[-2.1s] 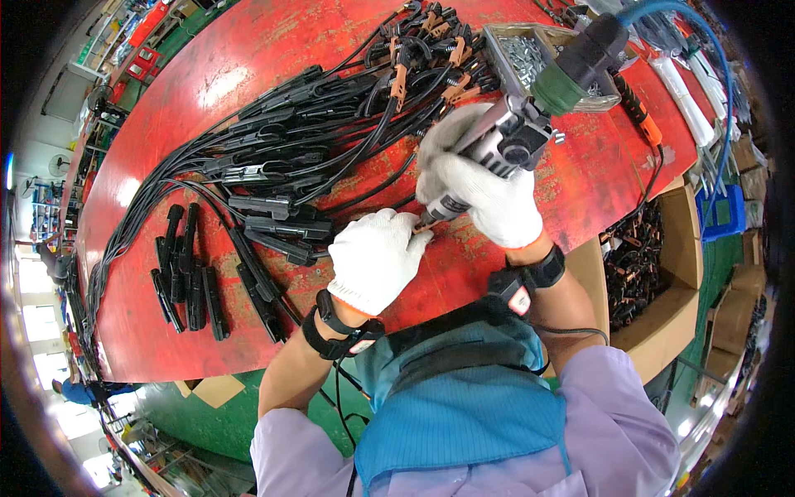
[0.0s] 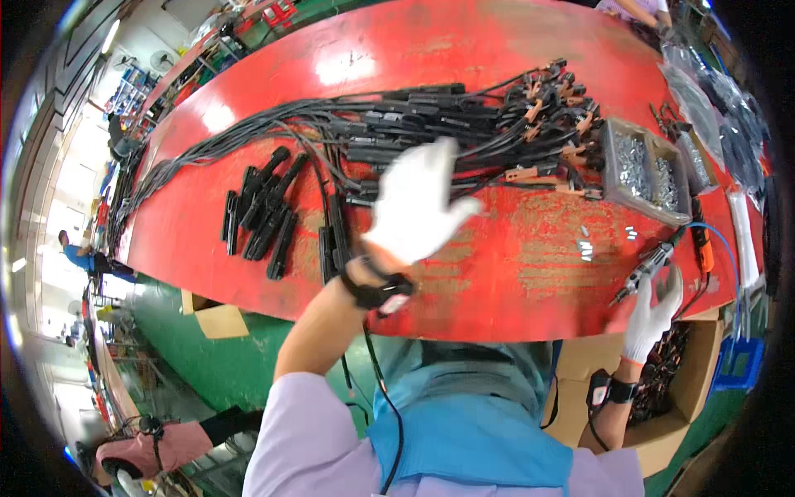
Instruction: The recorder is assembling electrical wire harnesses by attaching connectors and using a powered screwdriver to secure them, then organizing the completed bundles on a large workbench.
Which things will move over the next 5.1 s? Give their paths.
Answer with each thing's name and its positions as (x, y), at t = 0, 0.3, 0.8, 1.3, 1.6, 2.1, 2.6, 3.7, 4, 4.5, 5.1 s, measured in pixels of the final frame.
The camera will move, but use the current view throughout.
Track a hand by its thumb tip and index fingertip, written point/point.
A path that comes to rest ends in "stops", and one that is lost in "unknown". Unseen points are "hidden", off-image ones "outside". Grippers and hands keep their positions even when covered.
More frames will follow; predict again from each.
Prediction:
black cable with handle sleeve: (342, 234) (337, 235) (371, 215) (373, 217) (374, 215) (375, 216) (376, 217) (375, 219) (375, 220) (397, 220) (393, 220)
black cable with handle sleeve: (328, 255) (326, 255) (362, 229) (372, 242) stops
left hand: (463, 200)/(437, 145) (333, 269)/(322, 270) (419, 251)/(405, 245) (516, 260)/(514, 250) (519, 273)/(515, 273) (519, 270)/(524, 265) (522, 262)/(526, 253) unknown
right hand: (645, 273)/(669, 261) (542, 280)/(558, 246) (559, 275)/(578, 249) (548, 280)/(566, 242) (532, 278)/(540, 261) (526, 288)/(539, 265) (579, 230)/(586, 230) (535, 257)/(540, 250) (539, 260)/(545, 252) (653, 366)/(658, 360) (629, 349)/(632, 341)

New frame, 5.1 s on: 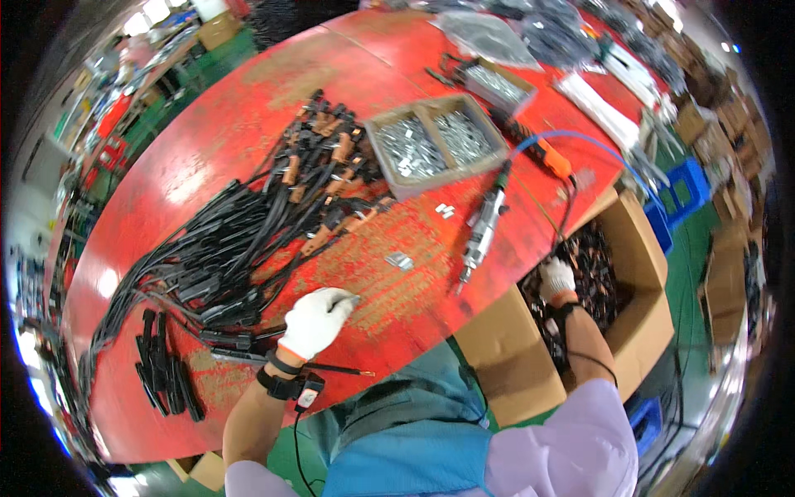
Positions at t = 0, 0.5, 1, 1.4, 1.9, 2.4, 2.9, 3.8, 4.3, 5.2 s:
silver pneumatic screwdriver: (486, 226) (486, 226) (486, 226) (486, 226) (486, 226) (486, 226) (486, 226) (486, 226) (488, 224) (382, 225)
copper and black clamp: hidden (579, 263) (404, 292) (365, 294) (362, 303) (370, 303) (370, 295) (367, 297) (361, 282) (358, 287)
small silver metal sleeve: (356, 298) (361, 300) (340, 285) hidden hidden hidden hidden hidden hidden hidden
left hand: (352, 302)/(348, 300) (356, 306)/(356, 302) (330, 298)/(337, 287) (330, 308)/(342, 298) (330, 314)/(342, 303) (333, 317)/(342, 305) (339, 308)/(341, 295) (359, 313)/(347, 294) (346, 306)/(334, 297) (348, 303)/(337, 296)
right hand: (545, 281)/(544, 271) (586, 266)/(579, 260) (388, 306)/(381, 293) (356, 296)/(345, 304) (360, 291)/(361, 286) (361, 309)/(361, 294) (376, 307)/(370, 284) (382, 302)/(363, 286) (481, 211)/(517, 201) (351, 221)/(354, 207)

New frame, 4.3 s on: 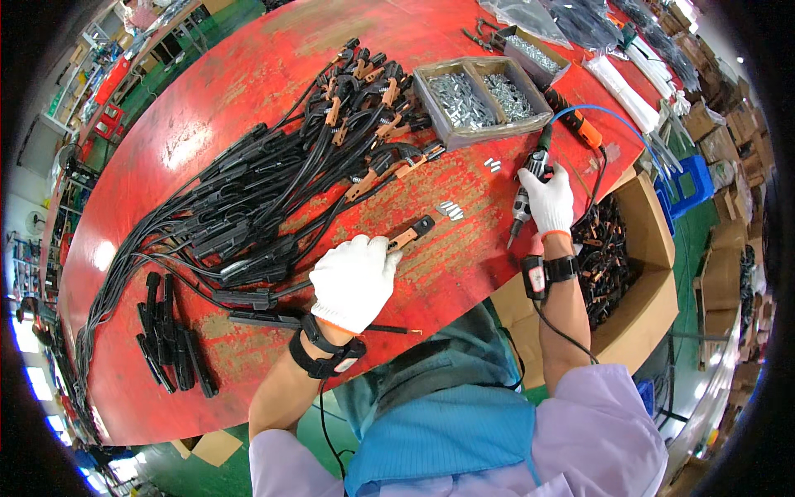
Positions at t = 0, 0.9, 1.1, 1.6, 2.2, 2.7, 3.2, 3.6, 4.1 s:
silver pneumatic screwdriver: (529, 186) (465, 163) (455, 165) (471, 164) (450, 160) (533, 177) (543, 186) stops
copper and black clamp: (406, 234) (403, 239) (403, 242) (411, 236) (411, 238) (340, 151) (357, 176) stops
left hand: (394, 257)/(382, 247) (396, 254)/(385, 246) (397, 255)/(384, 248) (401, 254)/(386, 248) (401, 251)/(388, 246) (340, 199)/(321, 174) (390, 311)/(385, 294) (397, 292)/(397, 286) (394, 289)/(398, 283)
right hand: (525, 172)/(554, 168) (427, 158)/(429, 145) (411, 174)/(407, 158) (427, 158)/(420, 153) (406, 166)/(406, 160) (522, 151)/(524, 160) (546, 166)/(569, 150) (421, 296)/(413, 270) (411, 293)/(414, 272)

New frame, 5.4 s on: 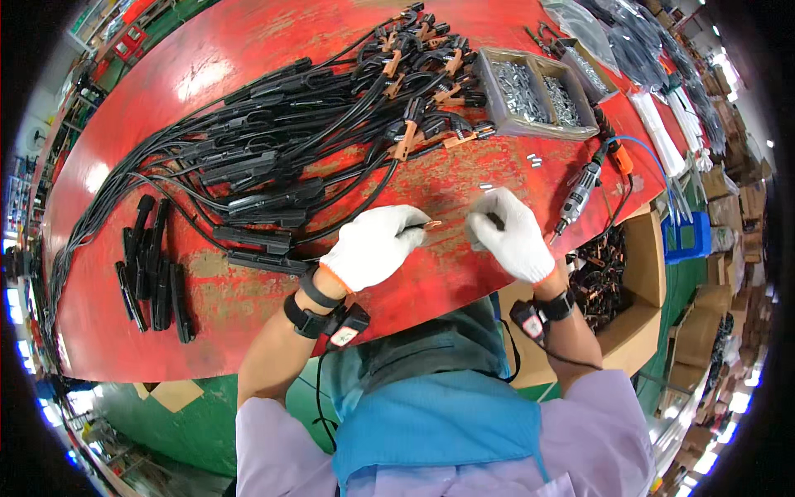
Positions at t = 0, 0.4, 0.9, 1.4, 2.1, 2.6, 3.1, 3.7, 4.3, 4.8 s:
copper and black clamp: hidden hidden hidden hidden hidden (619, 261) (437, 228) (442, 233) (445, 243) (437, 239)
small silver metal sleeve: hidden (431, 226) (427, 225) (422, 244) (423, 245) (437, 247) (433, 241) (427, 231) hidden hidden
left hand: (420, 235)/(424, 222) (417, 231)/(419, 221) (425, 234)/(420, 228) (416, 246)/(408, 242) (419, 252)/(410, 247) (433, 252)/(424, 247) (412, 246)/(421, 240) (413, 241)/(418, 228) (422, 251)/(419, 243) (431, 252)/(417, 234)
right hand: (472, 220)/(475, 213) (439, 239)/(437, 228) (437, 240)/(434, 227) (607, 247)/(608, 245) (541, 272)/(545, 265) (621, 268)/(627, 264) (448, 242)/(439, 228) (456, 245)/(457, 223) (465, 248)/(460, 225) (456, 246)/(446, 225)

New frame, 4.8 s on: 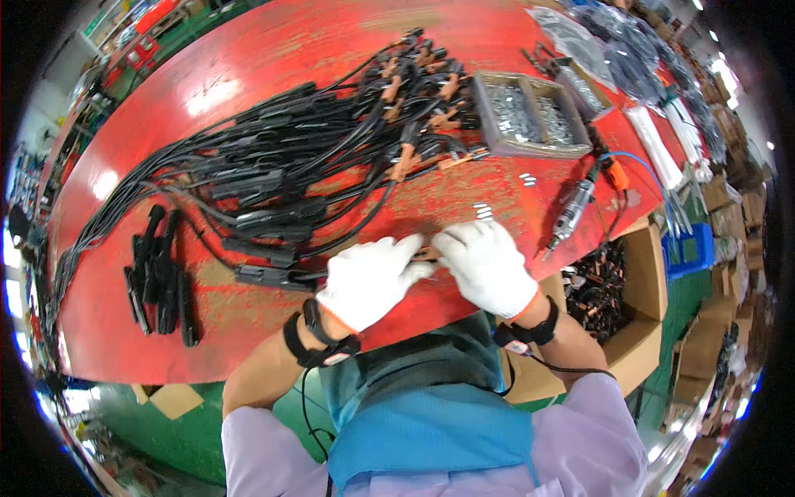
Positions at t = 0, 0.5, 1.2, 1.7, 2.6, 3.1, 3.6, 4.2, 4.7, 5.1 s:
silver pneumatic screwdriver: (573, 209) (569, 203) (514, 187) (513, 194) (515, 195) (503, 178) (503, 181) (563, 189) (561, 192) (554, 198)
black cable with handle sleeve: (273, 277) (270, 280) (270, 279) (271, 279) (270, 281) (271, 280) (271, 278) (258, 253) (279, 241) (293, 234)
copper and black clamp: (430, 256) (424, 237) (419, 240) (419, 239) (414, 243) (417, 244) (414, 251) (390, 123) (402, 128) hidden
left hand: (423, 269)/(411, 252) (411, 257)/(392, 250) (412, 255)/(395, 249) (417, 253)/(398, 252) (415, 254)/(397, 253) (418, 258)/(400, 255) (416, 259)/(397, 257) (388, 155)/(369, 132) (267, 280)/(198, 244) (246, 238)/(212, 195)
right hand: (448, 263)/(439, 242) (562, 195)/(576, 194) (483, 166)/(487, 155) (467, 185)/(474, 172) (463, 190)/(461, 180) (459, 170)/(465, 158) (455, 178)/(456, 172) (553, 167)/(555, 172) (544, 167)/(577, 143) (419, 164)/(394, 123)

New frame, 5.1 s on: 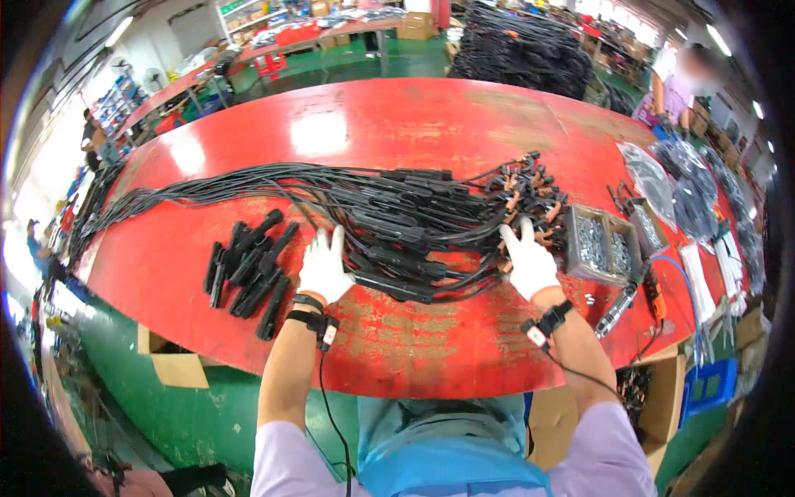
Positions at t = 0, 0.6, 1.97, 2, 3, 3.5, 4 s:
black cable with handle sleeve: (395, 288) (442, 215) hidden hidden hidden hidden hidden
bundle of black cables with clamps: (391, 221) (411, 163) (253, 167) stops
left hand: (347, 275)/(335, 226) (397, 208)/(377, 164) (214, 455)/(216, 458) (215, 454)/(218, 458) (166, 431)/(178, 434) (108, 390)/(115, 394) (89, 349)/(97, 351)
right hand: (513, 267)/(505, 229) (536, 203)/(521, 163) (457, 248)/(466, 211) (439, 244)/(447, 207) (159, 366)/(165, 347) (129, 351)/(134, 341) (113, 324)/(122, 318)

